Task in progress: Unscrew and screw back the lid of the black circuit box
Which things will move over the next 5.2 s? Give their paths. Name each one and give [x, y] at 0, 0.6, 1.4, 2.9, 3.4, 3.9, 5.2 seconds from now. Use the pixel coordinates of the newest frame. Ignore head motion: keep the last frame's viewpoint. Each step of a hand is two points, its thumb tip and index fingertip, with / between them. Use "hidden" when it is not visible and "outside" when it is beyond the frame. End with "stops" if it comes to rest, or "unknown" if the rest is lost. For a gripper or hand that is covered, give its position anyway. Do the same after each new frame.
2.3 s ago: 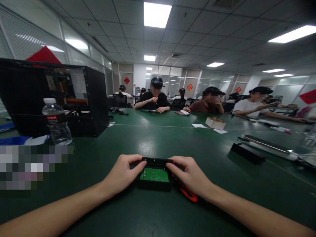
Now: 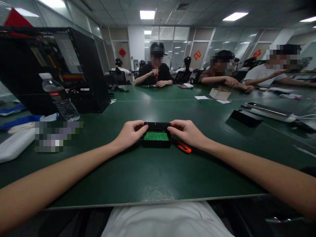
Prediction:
right hand: [167, 129]/[167, 132] [168, 129]/[167, 132] [168, 130]/[168, 133] [169, 130]/[174, 136] [170, 125]/[171, 131] [171, 124]/[171, 131] [167, 130]/[171, 136]

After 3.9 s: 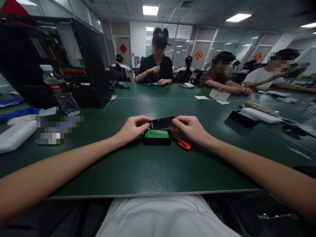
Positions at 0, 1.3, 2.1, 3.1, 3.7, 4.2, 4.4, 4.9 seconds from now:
black box with green circuit board: [157, 136] [157, 136] [157, 136] [157, 136] [233, 115] [251, 126] [258, 130] [275, 140]
flat black lid: [161, 122] [158, 124] [157, 123] [157, 123] [154, 117] [157, 120] [164, 128] [162, 137]
left hand: [152, 125]/[153, 123] [148, 125]/[153, 126] [152, 123]/[152, 127] [152, 123]/[153, 127] [150, 118]/[150, 123] [152, 121]/[152, 127] [155, 130]/[159, 130] [158, 140]/[167, 137]
right hand: [172, 121]/[172, 128] [167, 127]/[171, 133] [161, 144]/[162, 113] [160, 142]/[159, 115] [233, 118]/[233, 108] unknown

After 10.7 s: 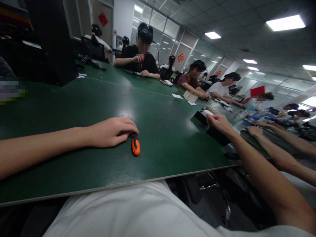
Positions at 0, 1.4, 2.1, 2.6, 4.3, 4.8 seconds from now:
closed black box: [201, 118] [167, 108] [128, 118] stops
right hand: [206, 116]/[208, 124] [163, 111]/[163, 107] unknown

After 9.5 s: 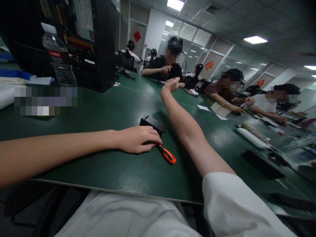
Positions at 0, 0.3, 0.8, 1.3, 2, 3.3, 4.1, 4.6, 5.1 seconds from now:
orange and black screwdriver: [165, 153] [165, 153] [165, 153] [166, 147] [194, 111] [185, 130] [189, 134] [192, 114] [181, 100]
right hand: [172, 74]/[171, 80] [159, 81]/[157, 88] [156, 121]/[166, 129] [169, 156]/[174, 150] [194, 111]/[192, 107] [177, 130]/[174, 121] [198, 137]/[196, 136] [196, 113]/[193, 112] [187, 97]/[184, 95]

